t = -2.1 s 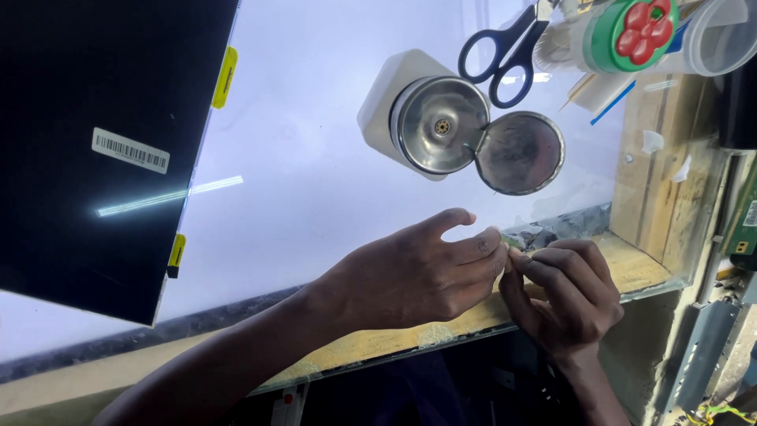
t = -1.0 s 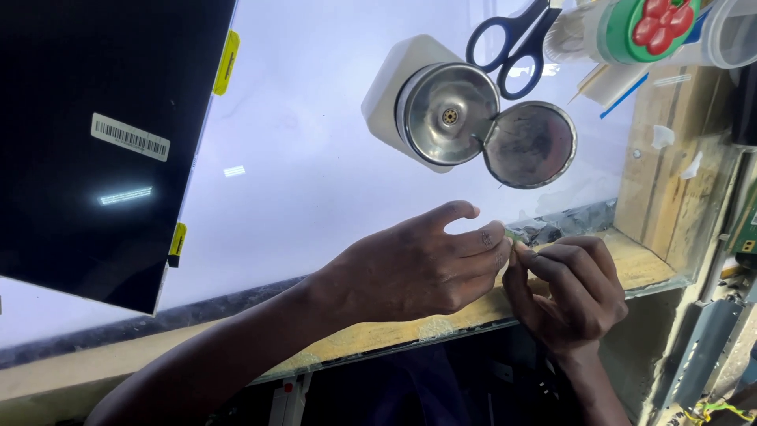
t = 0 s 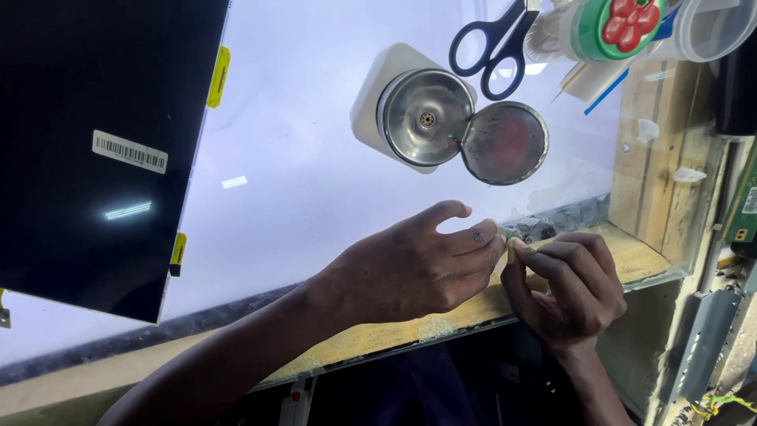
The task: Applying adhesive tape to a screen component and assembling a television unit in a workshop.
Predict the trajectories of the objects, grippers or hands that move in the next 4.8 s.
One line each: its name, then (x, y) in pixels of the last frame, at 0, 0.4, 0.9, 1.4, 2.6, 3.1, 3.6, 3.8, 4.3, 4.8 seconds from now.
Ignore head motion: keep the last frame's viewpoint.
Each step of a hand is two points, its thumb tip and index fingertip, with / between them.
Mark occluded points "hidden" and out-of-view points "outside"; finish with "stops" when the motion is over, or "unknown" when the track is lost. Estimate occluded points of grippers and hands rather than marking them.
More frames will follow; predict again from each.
small green flex circuit piece: (505, 234) (510, 236) (513, 235) (517, 240) (524, 248) (524, 245) (523, 247) stops
small white cotton wad: (513, 241) (522, 242) (521, 240) (523, 242) (536, 247) (536, 241) (534, 241) (524, 245) (531, 252) (522, 258)
left hand: (477, 253)/(491, 247) (478, 251)/(491, 249) (486, 258)/(496, 255) (494, 259)/(498, 262) (494, 261)/(505, 263) (493, 262)/(503, 262) (494, 263)/(505, 261) (493, 263)/(500, 262) (491, 261)/(503, 266) (494, 265)/(496, 268)
right hand: (516, 238)/(521, 257) (525, 235)/(528, 260) (524, 240)/(524, 258) (523, 242)/(526, 261) (534, 240)/(534, 261) (538, 240)/(533, 262) (536, 241)/(532, 262) (524, 245)/(525, 263) (532, 251)/(535, 269) (525, 255)/(525, 273)

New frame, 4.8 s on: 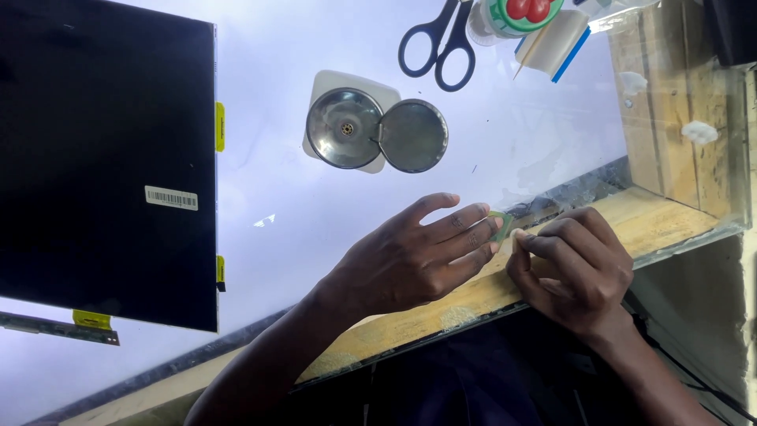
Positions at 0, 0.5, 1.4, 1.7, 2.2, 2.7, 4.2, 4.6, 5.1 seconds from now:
small white cotton wad: (517, 234) (503, 233) (497, 243) (498, 243) (499, 247) (513, 248) (502, 249) (511, 255) (504, 248)
right hand: (519, 231)/(523, 249) (511, 237)/(516, 248) (504, 244)/(509, 252) (505, 244)/(507, 256) (507, 245)/(508, 256) (512, 249)/(512, 259) (510, 250)/(511, 262) (516, 251)/(520, 271) (513, 247)/(512, 262)

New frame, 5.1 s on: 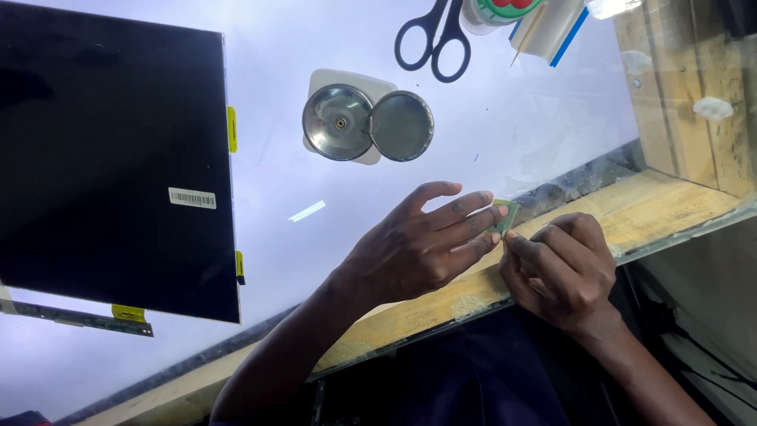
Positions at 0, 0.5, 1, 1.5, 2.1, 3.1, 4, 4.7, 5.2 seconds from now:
small white cotton wad: (507, 234) (513, 234) (523, 239) (518, 240) (522, 236) (521, 221) (504, 228) (516, 228) (510, 226)
right hand: (516, 233)/(516, 248) (517, 234)/(521, 247) (524, 237)/(526, 253) (521, 238)/(525, 253) (525, 233)/(527, 254) (531, 215)/(537, 233) (510, 228)/(514, 243) (521, 226)/(520, 239) (518, 229)/(516, 240)

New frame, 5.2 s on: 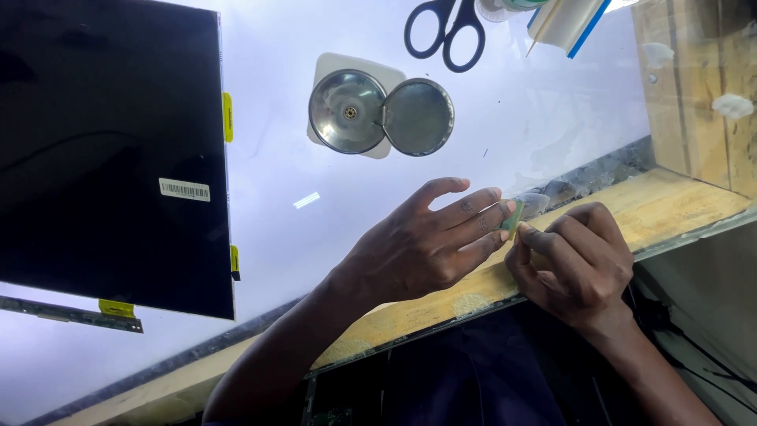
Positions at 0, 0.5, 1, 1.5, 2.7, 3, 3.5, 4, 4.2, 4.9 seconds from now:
small white cotton wad: (520, 225) (518, 224) (524, 220) (531, 225) (521, 224) (546, 219) (533, 213) (534, 204) (524, 204) (525, 231)
right hand: (529, 228)/(526, 239) (525, 223)/(526, 237) (527, 220)/(528, 233) (534, 221)/(529, 236) (528, 223)/(525, 234) (550, 212)/(556, 235) (538, 207)/(539, 225) (541, 203)/(541, 223) (533, 201)/(534, 220) (531, 231)/(535, 244)

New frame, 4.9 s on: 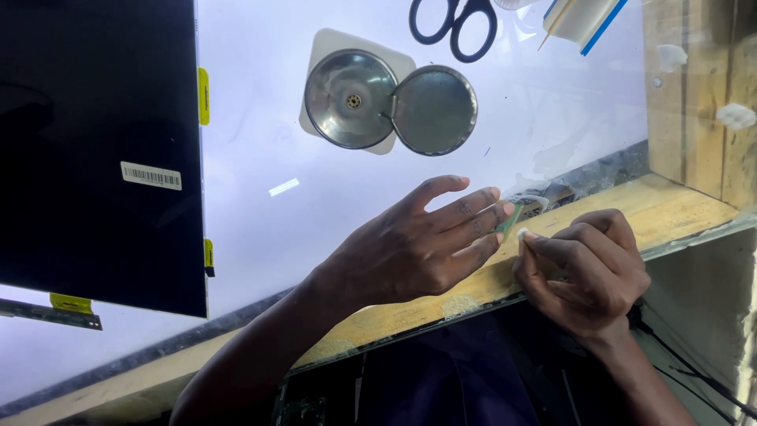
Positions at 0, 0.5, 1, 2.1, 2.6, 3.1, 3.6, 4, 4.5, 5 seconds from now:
small white cotton wad: (523, 234) (519, 239) (506, 240) (513, 238) (514, 239) (519, 244) (530, 237) (509, 234) (518, 240) (527, 243)
right hand: (529, 234)/(533, 248) (525, 241)/(523, 257) (517, 239)/(515, 250) (523, 238)/(526, 254) (524, 239)/(525, 255) (523, 240)/(525, 259) (534, 234)/(531, 249) (521, 234)/(520, 244) (522, 235)/(521, 250) (530, 239)/(532, 259)

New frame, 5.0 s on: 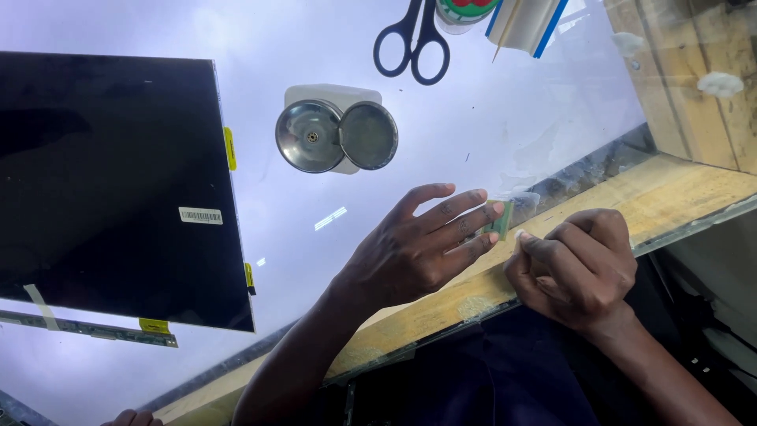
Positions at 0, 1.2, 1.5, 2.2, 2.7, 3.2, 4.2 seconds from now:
small green flex circuit piece: (500, 219) (522, 253) outside outside (416, 417) (399, 397) (393, 395)
small white cotton wad: (520, 234) (588, 273) (599, 283) hidden hidden hidden hidden
left hand: (477, 233)/(488, 235) (508, 260)/(496, 267) outside outside (414, 415)/(412, 420) (398, 397)/(396, 400) (389, 394)/(388, 395)
right hand: (523, 231)/(527, 250) (600, 270)/(598, 278) (613, 280)/(613, 269) (478, 321)/(478, 307) (475, 319)/(481, 310) (442, 300)/(447, 295) (392, 270)/(387, 244)

